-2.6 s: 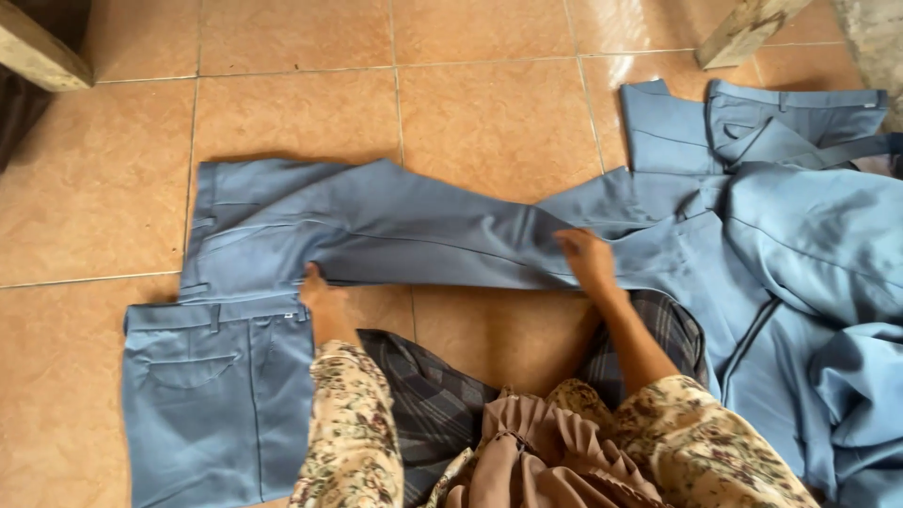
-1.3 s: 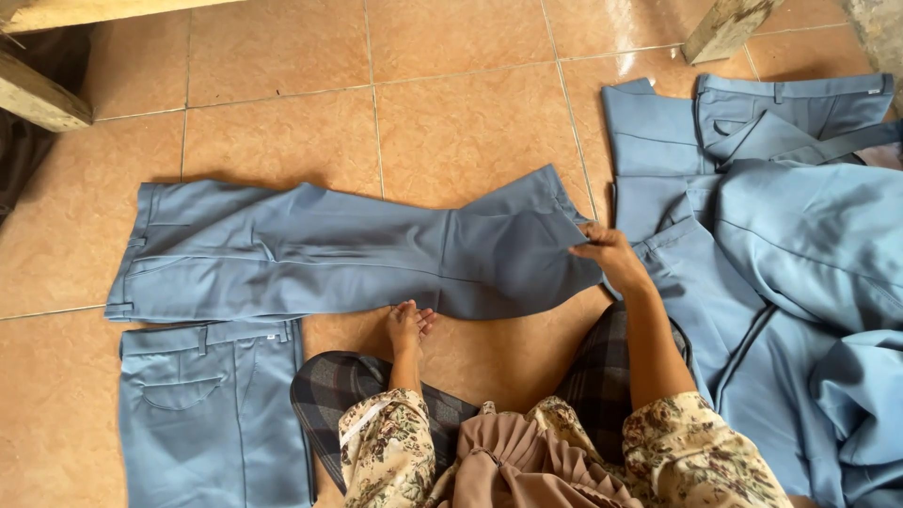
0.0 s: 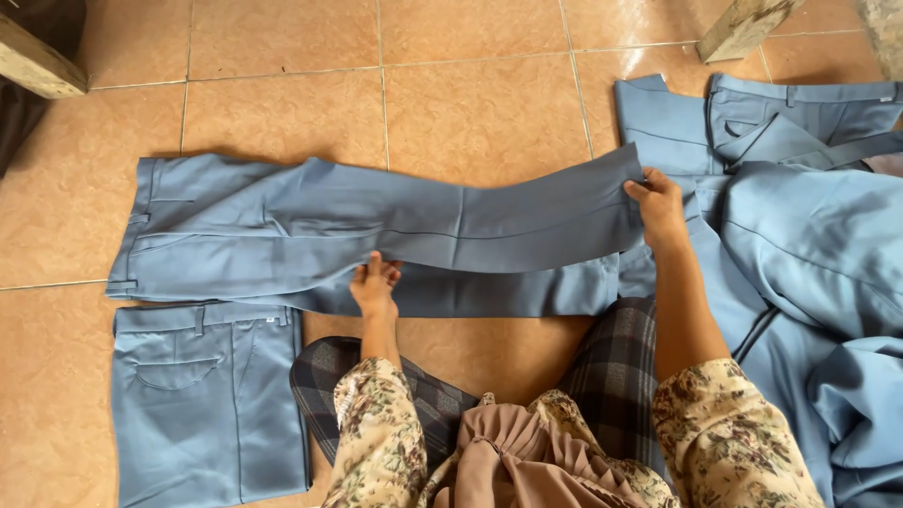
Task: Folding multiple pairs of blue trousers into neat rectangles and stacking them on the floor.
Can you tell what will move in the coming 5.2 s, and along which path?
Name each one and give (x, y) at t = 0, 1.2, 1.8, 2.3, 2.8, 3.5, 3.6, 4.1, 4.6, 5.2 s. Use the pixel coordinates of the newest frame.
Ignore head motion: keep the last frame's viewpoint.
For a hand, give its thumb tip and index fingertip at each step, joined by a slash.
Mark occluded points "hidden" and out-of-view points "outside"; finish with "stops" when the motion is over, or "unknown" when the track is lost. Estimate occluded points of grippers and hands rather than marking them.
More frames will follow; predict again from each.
blue trousers: (367, 233) (358, 247) (352, 245) (397, 239) (412, 240) (440, 241) (437, 243) (402, 241) (395, 236) (417, 239)
left hand: (371, 254)/(370, 265) (380, 294)/(381, 303) (383, 289)/(359, 300) (455, 294)/(455, 279) (487, 306)/(483, 302) (536, 341)/(532, 309) (556, 346)/(554, 319) (464, 290)/(461, 279) (408, 269)/(396, 246) (431, 304)/(427, 272)
right hand: (626, 186)/(626, 174) (607, 271)/(614, 263) (590, 272)/(622, 266) (654, 240)/(659, 234) (679, 247)/(685, 240) (676, 211)/(689, 200) (614, 200)/(638, 186) (543, 244)/(541, 234) (558, 283)/(565, 275) (590, 262)/(593, 262)

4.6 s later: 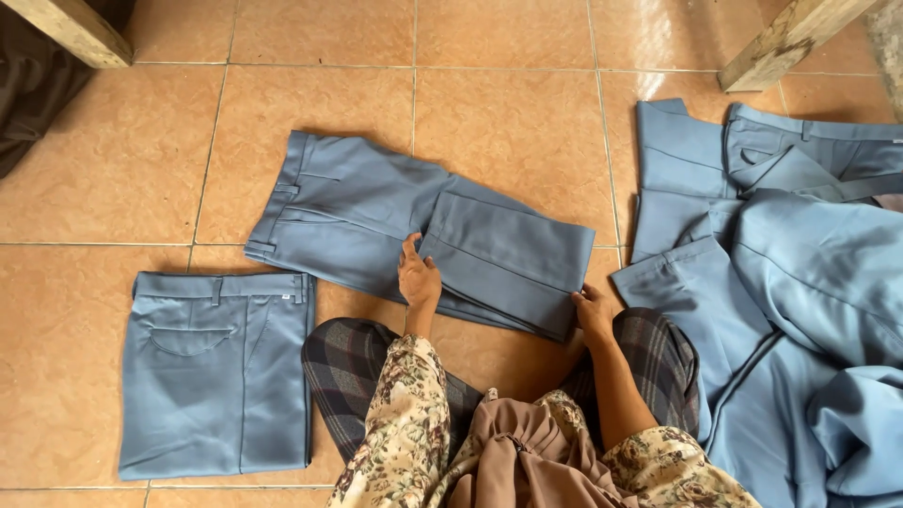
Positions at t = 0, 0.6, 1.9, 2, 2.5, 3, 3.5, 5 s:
blue trousers: (416, 229) (438, 234) (487, 265) (476, 268) (435, 242) (487, 245) (485, 244) (315, 305)
left hand: (427, 263)/(417, 239) (446, 299)/(445, 268) (427, 284)/(404, 299) (425, 283)/(399, 294) (497, 215)/(466, 191) (419, 293)/(402, 290) (396, 271)/(394, 268) (254, 362)/(237, 351)
right hand: (574, 291)/(582, 284) (612, 273)/(615, 273) (478, 365)/(487, 311) (482, 357)/(487, 306) (504, 309)/(497, 303) (545, 294)/(559, 289) (550, 298)/(567, 287) (382, 214)/(392, 202)

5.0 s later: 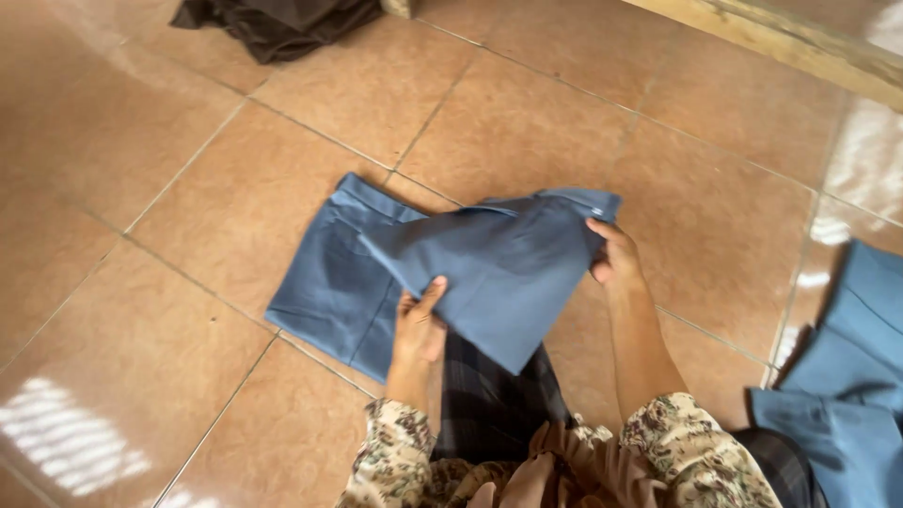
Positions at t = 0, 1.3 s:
blue trousers: (501, 268) (360, 291)
left hand: (440, 286)/(428, 271) (354, 306)/(318, 290)
right hand: (587, 221)/(593, 215) (435, 265)/(443, 229)

